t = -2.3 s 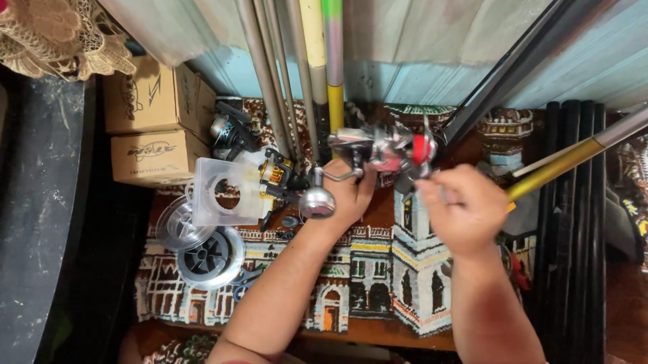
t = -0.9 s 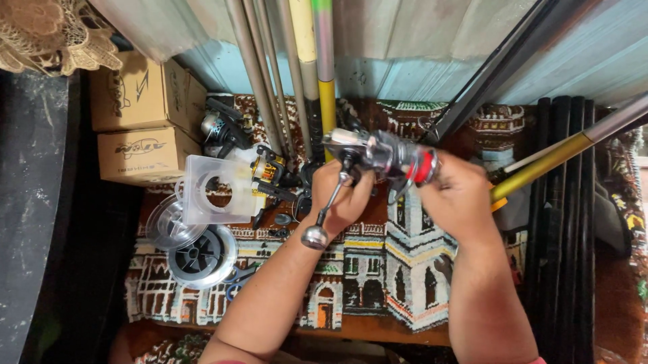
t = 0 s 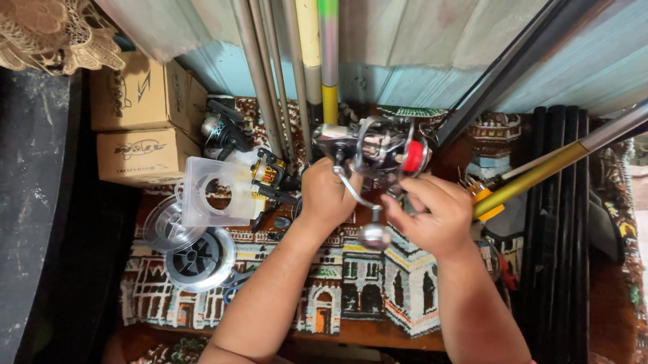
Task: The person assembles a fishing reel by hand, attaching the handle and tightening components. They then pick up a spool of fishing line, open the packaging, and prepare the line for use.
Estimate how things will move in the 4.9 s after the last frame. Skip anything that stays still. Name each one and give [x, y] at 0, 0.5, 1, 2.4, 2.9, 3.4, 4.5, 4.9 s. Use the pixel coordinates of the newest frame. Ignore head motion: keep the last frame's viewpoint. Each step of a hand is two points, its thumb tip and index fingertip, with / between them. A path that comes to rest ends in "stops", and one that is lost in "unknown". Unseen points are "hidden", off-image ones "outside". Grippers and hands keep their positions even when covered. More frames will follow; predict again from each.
silver and black spinning reel with red line: [372, 150] [390, 167] [398, 159] [374, 153] [368, 153] [376, 167] [370, 155] [372, 157]
left hand: [359, 169]/[350, 188] [369, 176]/[358, 193] [372, 180]/[365, 185] [367, 168]/[355, 186] [365, 170]/[353, 192] [369, 180]/[356, 195] [363, 173]/[353, 189] [368, 173]/[358, 193]
right hand: [390, 186]/[401, 190] [423, 157]/[423, 149] [453, 154]/[465, 148] [418, 176]/[429, 174] [397, 190]/[399, 190] [414, 165]/[411, 165] [413, 188]/[425, 184] [412, 185]/[440, 171]

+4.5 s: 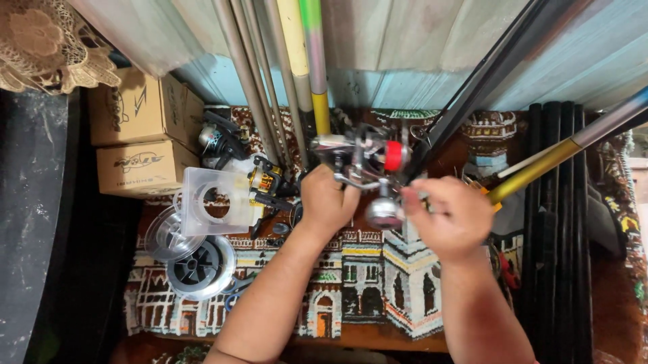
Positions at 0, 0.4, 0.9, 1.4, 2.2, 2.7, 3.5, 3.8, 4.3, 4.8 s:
silver and black spinning reel with red line: [362, 156] [365, 158] [357, 163] [396, 178] [385, 179] [384, 170] [376, 166] [377, 180] [371, 161] [374, 176]
left hand: [357, 174]/[348, 190] [362, 173]/[352, 193] [368, 173]/[360, 190] [379, 193]/[370, 200] [369, 185]/[361, 198] [369, 185]/[354, 196] [357, 178]/[348, 192] [362, 185]/[349, 199] [356, 176]/[347, 193] [364, 179]/[356, 193]
right hand: [405, 187]/[416, 183] [404, 184]/[430, 169] [390, 178]/[392, 175] [445, 156]/[443, 149] [428, 159]/[424, 152] [433, 170]/[445, 165] [419, 176]/[429, 174] [427, 163]/[416, 158] [405, 190]/[417, 190] [411, 174]/[407, 167]

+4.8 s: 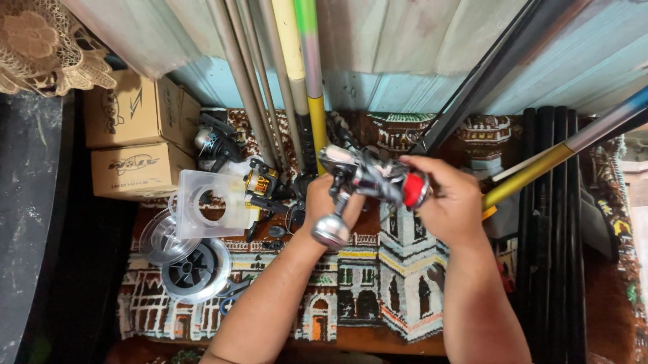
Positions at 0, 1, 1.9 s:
silver and black spinning reel with red line: [373, 178] [363, 167] [362, 157]
right hand: [409, 175]/[405, 168] [393, 196]/[405, 194] [396, 202]/[402, 194]

